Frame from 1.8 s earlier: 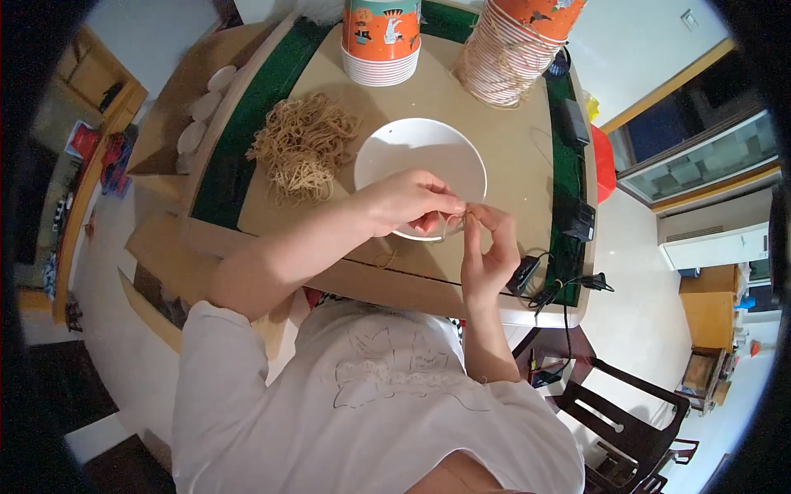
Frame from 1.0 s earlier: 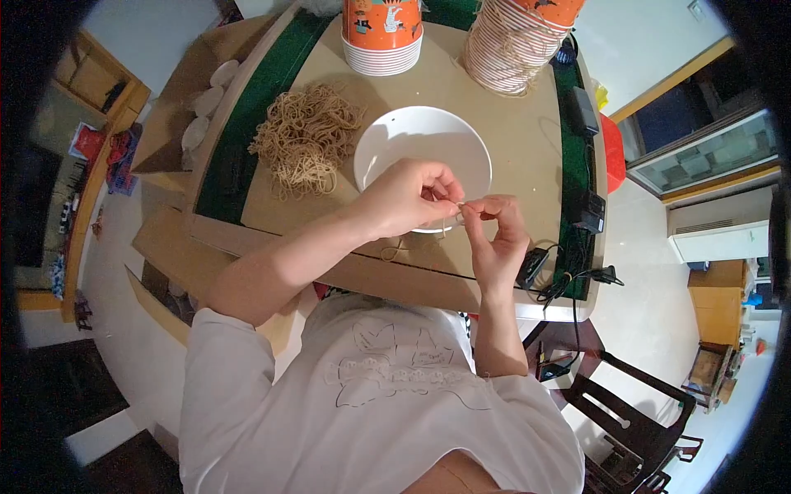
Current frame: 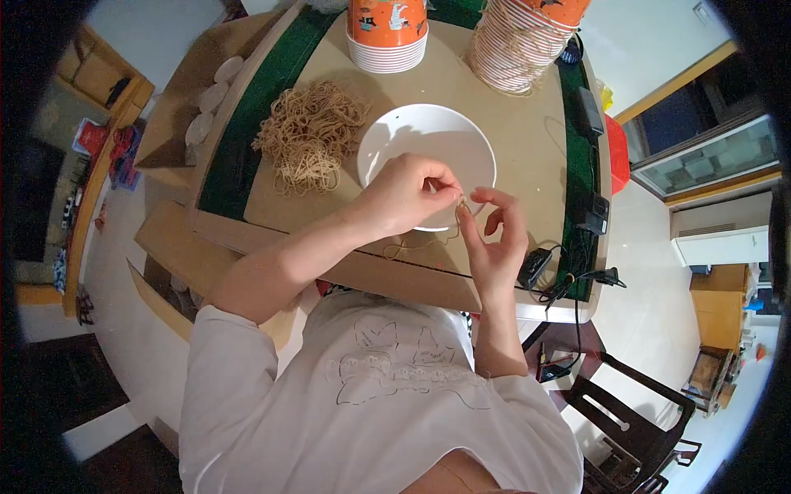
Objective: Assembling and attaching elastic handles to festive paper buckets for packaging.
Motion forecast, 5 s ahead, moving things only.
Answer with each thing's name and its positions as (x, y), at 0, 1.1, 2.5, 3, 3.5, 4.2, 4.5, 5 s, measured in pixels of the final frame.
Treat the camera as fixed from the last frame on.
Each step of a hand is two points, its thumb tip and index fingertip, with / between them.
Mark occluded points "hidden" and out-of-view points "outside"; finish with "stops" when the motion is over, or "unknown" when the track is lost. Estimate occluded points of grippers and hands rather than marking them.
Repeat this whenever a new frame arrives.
orange paper bucket with white inside: (426, 164) (425, 175) (414, 178) (412, 170) (428, 174) (462, 171) stops
tan elastic cord: (460, 210) (464, 202) (470, 213) (472, 227) (474, 228) (436, 191) (432, 167) (421, 183)
left hand: (455, 194)/(454, 195) (459, 186)/(456, 185) (469, 199)/(468, 199) (480, 216)/(479, 220) (474, 209)/(479, 224) (406, 224)/(405, 235) (382, 201)/(387, 209) (384, 218)/(400, 225)
right hand: (466, 212)/(480, 195) (465, 200)/(468, 196) (475, 204)/(481, 200) (472, 223)/(477, 215) (468, 227)/(472, 213) (483, 112)/(476, 100) (479, 420)/(324, 386) (458, 377)/(395, 406)

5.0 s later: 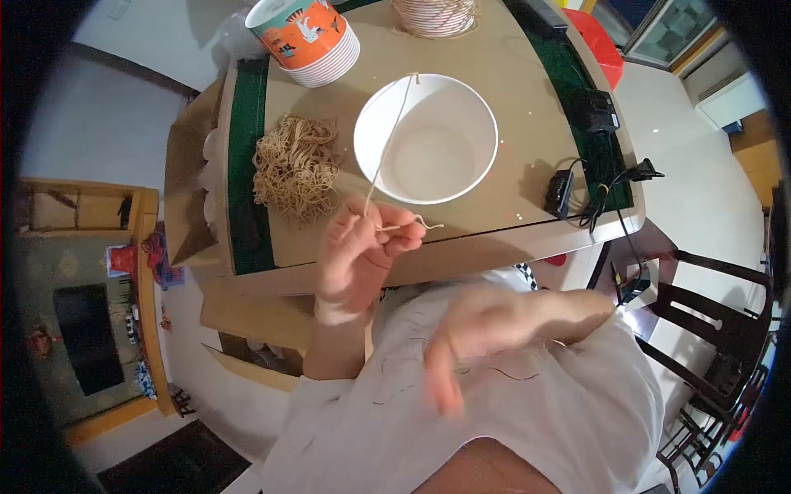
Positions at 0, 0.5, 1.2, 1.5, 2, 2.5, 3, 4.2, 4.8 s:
orange paper bucket with white inside: (426, 140) (426, 140) (426, 140) (426, 140) (428, 139) (433, 141) (438, 141) (389, 164) (391, 169)
tan elastic cord: (377, 173) (405, 216) (390, 226) (384, 229) (418, 252) (420, 209) (424, 207) (418, 234) (432, 175)
left hand: (359, 222)/(378, 220) (408, 252)/(418, 246) (388, 255)/(394, 250) (386, 257)/(388, 252) (422, 204)/(431, 189) (440, 201)/(452, 184) (440, 204)/(458, 181) (437, 156)/(441, 165) (437, 176)/(434, 177)
right hand: (476, 353)/(426, 396) (456, 220)/(440, 226) (448, 222)/(432, 224) (469, 207)/(449, 206) (447, 225)/(432, 234) (456, 201)/(445, 215) (459, 201)/(448, 218) (458, 199)/(453, 186) (453, 181)/(455, 169)

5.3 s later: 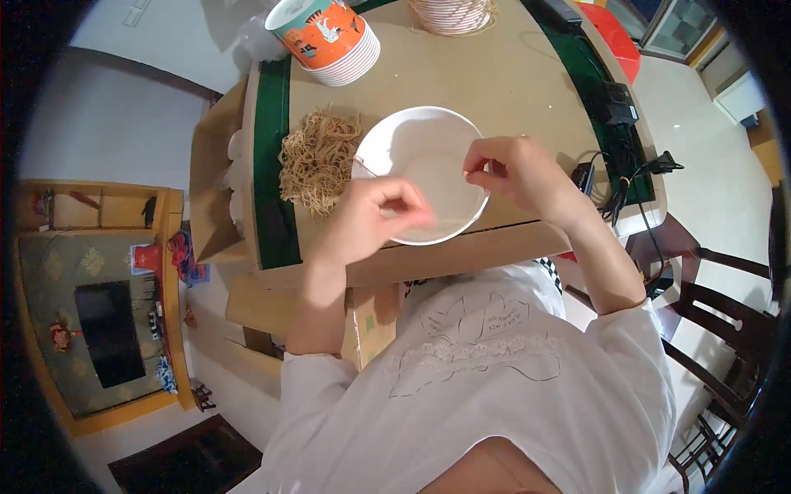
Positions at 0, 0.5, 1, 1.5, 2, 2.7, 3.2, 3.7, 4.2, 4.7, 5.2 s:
orange paper bucket with white inside: (421, 174) (417, 155) (427, 164) (433, 154) stops
left hand: (425, 208)/(416, 206) (456, 199)/(463, 174) (472, 199)/(462, 178) (453, 192)/(477, 183) (471, 180)/(468, 181) (458, 171)/(462, 172) (455, 178)/(458, 177) (450, 178)/(454, 169) (445, 171)/(444, 161) (453, 184)/(456, 171) (446, 187)/(444, 181)

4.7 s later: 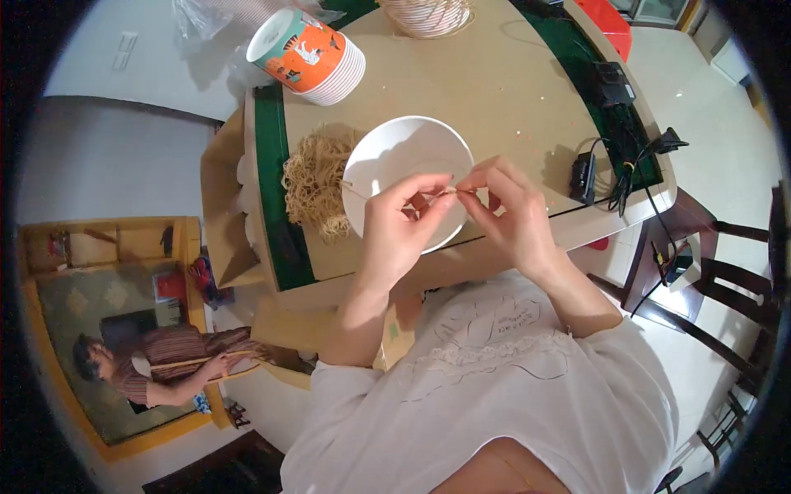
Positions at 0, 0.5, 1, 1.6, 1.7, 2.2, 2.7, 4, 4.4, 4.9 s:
orange paper bucket with white inside: (408, 180) (408, 180) (408, 180) (408, 180) (408, 180) (408, 180) (438, 194) (429, 130) hidden outside
tan elastic cord: (447, 190) (448, 193) (442, 195) (440, 192) (445, 196) (451, 195) (440, 163) hidden hidden hidden
left hand: (446, 196)/(448, 182) (440, 199)/(437, 194) (434, 195)/(435, 190) (427, 188)/(426, 187) (436, 189)/(433, 189) (423, 199)/(425, 196) (394, 166)/(383, 146) (347, 108)/(355, 94) unknown
right hand: (465, 199)/(469, 187) (466, 199)/(469, 189) (459, 201)/(460, 193) (458, 205)/(458, 196) (459, 206)/(459, 194) (481, 202)/(480, 192) (501, 149)/(492, 126) (506, 68)/(486, 65) unknown

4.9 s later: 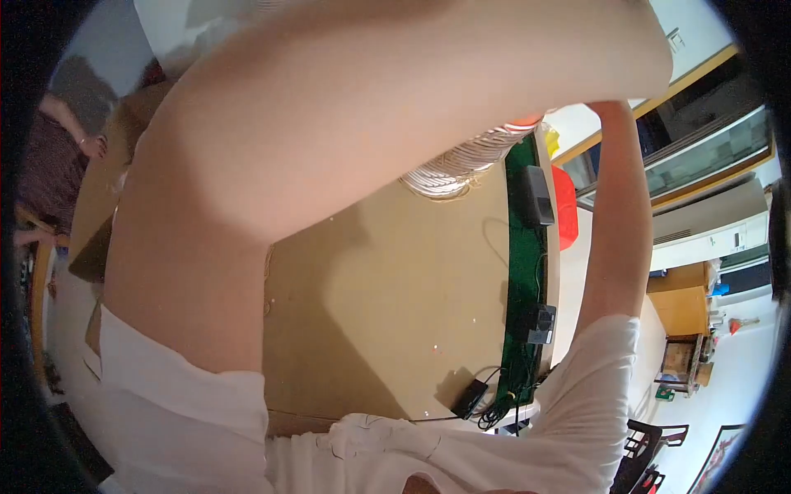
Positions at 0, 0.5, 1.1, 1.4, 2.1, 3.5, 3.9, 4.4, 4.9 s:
orange paper bucket with white inside: (574, 24) (521, 54) stops
orange paper bucket with white inside: (272, 121) (272, 121) (272, 121) (272, 121) (252, 118) (350, 371) (378, 373) (337, 346) (335, 339)
orange paper bucket with white inside: hidden hidden hidden hidden hidden (387, 342) (426, 330) (427, 293) (582, 254)
left hand: (624, 22)/outside (285, 331)/(280, 315) (274, 378)/(265, 370) (276, 372)/(270, 366) (280, 384)/(273, 379) (385, 434)/(380, 430) (305, 440)/(300, 440) unknown
right hand: (564, 64)/(554, 52) (634, 46)/(635, 4) (516, 412)/(491, 408) (524, 372)/(495, 365) (299, 95)/(295, 79) (452, 329)/(463, 319) (454, 316)/(468, 310) (465, 292)/(473, 287) (612, 312)/(613, 277)

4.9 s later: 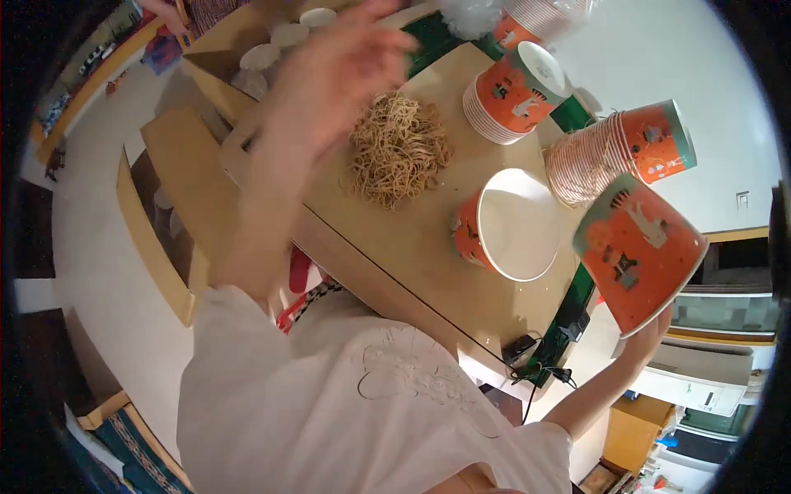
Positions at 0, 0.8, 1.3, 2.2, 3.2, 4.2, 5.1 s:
orange paper bucket with white inside: (639, 253) (582, 276) (571, 244) stops
tan elastic cord: hidden hidden hidden hidden hidden (452, 292) (582, 376)
left hand: (345, 39)/(356, 26) (475, 116)/(475, 112) (377, 195)/(372, 189) (372, 171)/(370, 164) (376, 125)/(377, 126) (431, 280)/(441, 276) (422, 216)/(449, 183)
right hand: (651, 284)/(654, 268) (601, 314)/(606, 310) (602, 295)/(599, 289) (460, 313)/(456, 306) (456, 316)/(455, 309) (456, 309)/(461, 298) (595, 388)/(593, 385)

